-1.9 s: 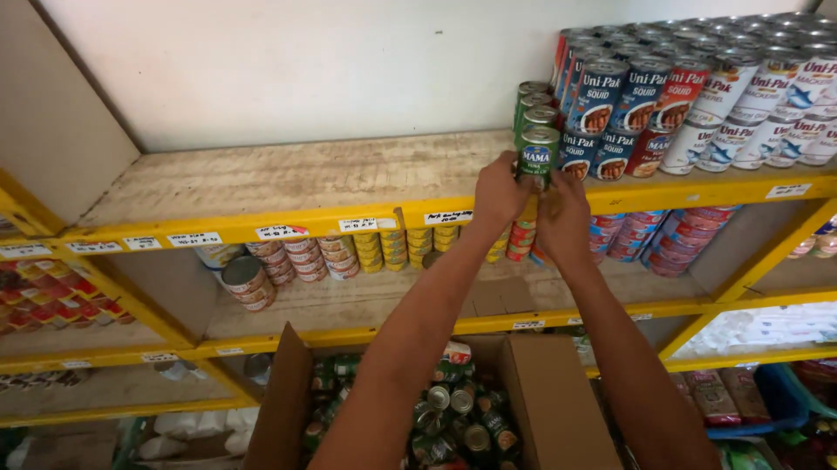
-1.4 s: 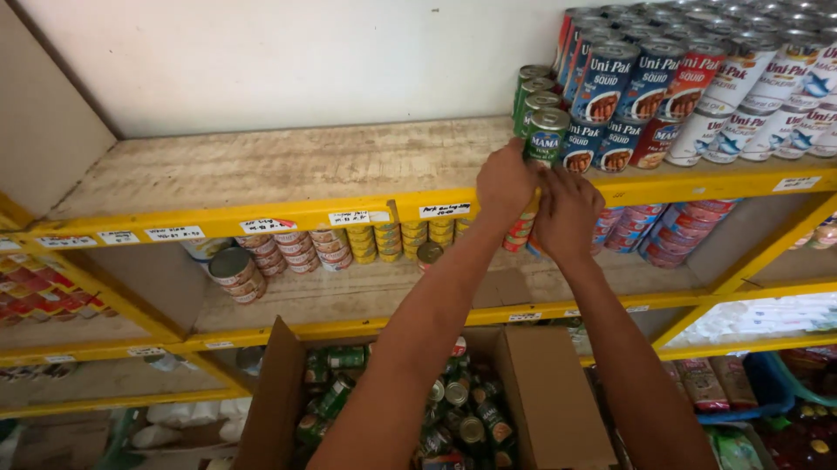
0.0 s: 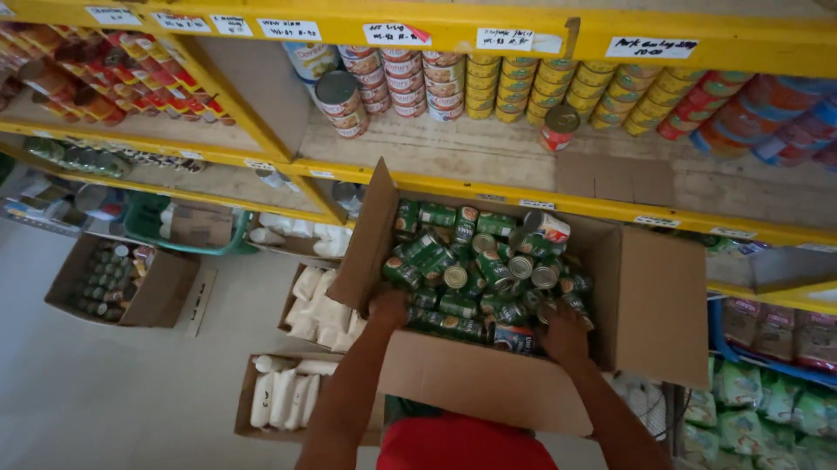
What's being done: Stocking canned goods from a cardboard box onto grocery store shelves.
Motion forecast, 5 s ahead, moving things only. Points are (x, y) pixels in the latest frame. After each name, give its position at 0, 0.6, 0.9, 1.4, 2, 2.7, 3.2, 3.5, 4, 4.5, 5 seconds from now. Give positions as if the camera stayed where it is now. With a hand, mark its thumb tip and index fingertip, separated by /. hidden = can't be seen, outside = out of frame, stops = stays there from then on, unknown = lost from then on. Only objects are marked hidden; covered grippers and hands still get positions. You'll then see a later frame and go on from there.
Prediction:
green MAMA can: hidden (489, 268) (565, 241) outside outside outside outside outside stops
left hand: (403, 312)/(402, 305) (476, 286)/(480, 250) (537, 269)/(550, 212) (768, 15)/outside outside outside outside outside (507, 262)/(504, 240) (478, 323)/(470, 315) (475, 318)/(469, 312)
right hand: (536, 324)/(542, 302) (515, 294)/(523, 271) (547, 275)/(581, 240) (773, 46)/outside outside outside outside outside (543, 264)/(542, 246) (513, 312)/(518, 304) (514, 299)/(520, 292)

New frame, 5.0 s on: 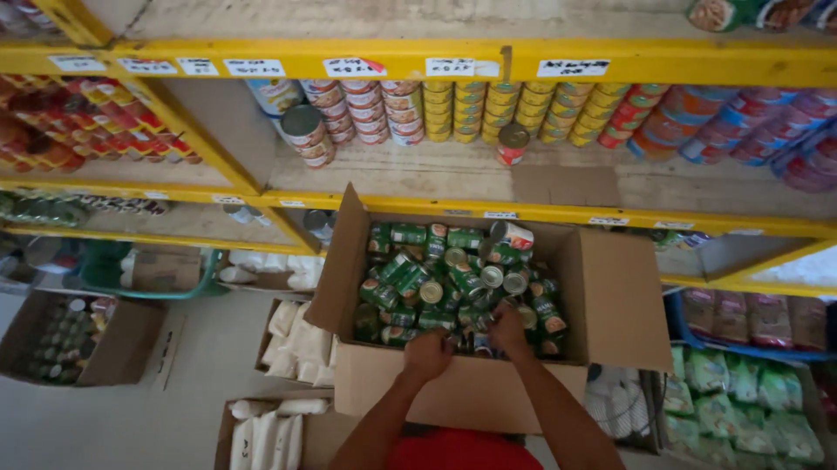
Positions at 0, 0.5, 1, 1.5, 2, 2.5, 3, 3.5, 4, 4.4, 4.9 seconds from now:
green MAMA can: hidden (487, 308) (528, 264) outside outside outside outside stops
left hand: (450, 343)/(445, 338) (451, 340)/(446, 331) (522, 289)/(513, 248) (674, 10)/outside outside outside outside outside (456, 243)/(456, 220) (405, 305)/(390, 287) (437, 324)/(425, 302)
right hand: (487, 321)/(493, 314) (493, 311)/(496, 305) (555, 270)/(560, 267) outside outside outside outside outside (480, 276)/(479, 251) (463, 354)/(466, 345) (459, 352)/(463, 338)

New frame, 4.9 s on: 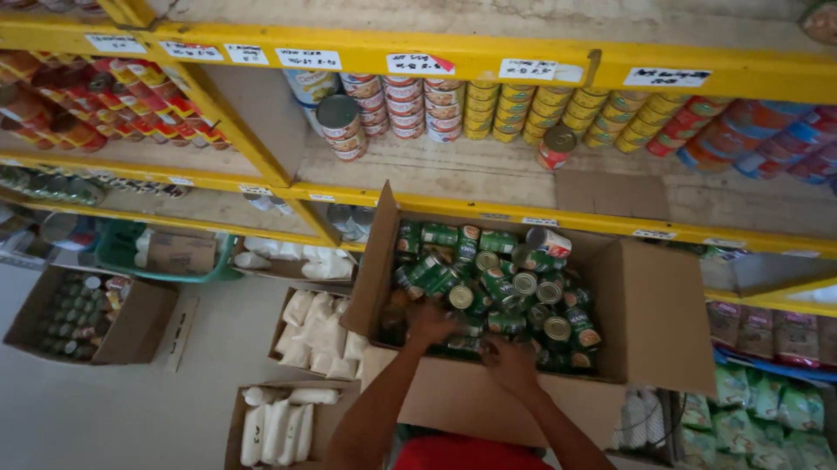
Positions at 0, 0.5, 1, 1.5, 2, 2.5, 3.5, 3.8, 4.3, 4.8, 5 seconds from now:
green MAMA can: hidden (532, 298) (644, 219) outside outside outside outside outside stops
left hand: (460, 322)/(447, 299) (512, 308)/(514, 294) (605, 235)/(618, 203) (761, 12)/outside (766, 7)/outside (785, 13)/outside (753, 27)/outside (747, 32)/outside (736, 60)/(763, 21) (496, 276)/(500, 253) (455, 314)/(455, 293)
right hand: (481, 352)/(485, 338) (526, 321)/(532, 304) (632, 250)/(633, 219) (771, 29)/outside (783, 6)/outside (785, 6)/outside (748, 40)/outside (754, 39)/outside (740, 74)/(746, 47) (531, 316)/(528, 302) (503, 352)/(508, 356)

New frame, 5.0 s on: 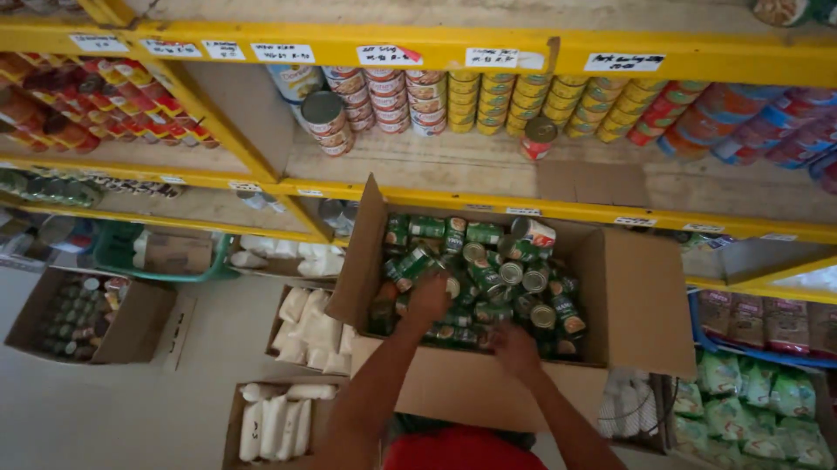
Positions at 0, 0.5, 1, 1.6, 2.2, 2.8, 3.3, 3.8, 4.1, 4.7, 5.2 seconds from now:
green MAMA can: hidden hidden (481, 277) (551, 243) (746, 0) outside outside outside outside stops
left hand: (446, 295)/(447, 274) (450, 296)/(456, 269) (465, 276)/(458, 274) (528, 236)/(552, 257) (778, 26)/outside outside outside outside (701, 86)/(724, 54) (507, 332)/(508, 327) (502, 326)/(498, 324)
right hand: (494, 333)/(500, 336) (500, 346)/(500, 326) (503, 313)/(503, 298) (568, 267)/(580, 242) (762, 43)/outside outside outside outside (705, 100)/(723, 71) (541, 314)/(554, 283) (552, 317)/(555, 288)

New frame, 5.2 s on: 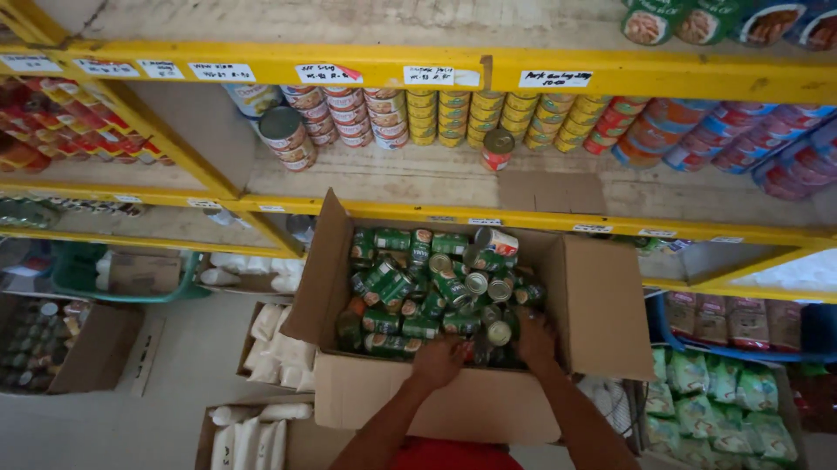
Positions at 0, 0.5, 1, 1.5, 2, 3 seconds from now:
green MAMA can: (518, 322) (519, 288) (601, 150) outside outside outside
left hand: (465, 349)/(463, 346) (502, 310)/(498, 291) (600, 186)/(586, 147) outside outside outside
right hand: (519, 335)/(521, 305) (502, 303)/(542, 269) (598, 194)/(639, 163) outside outside outside

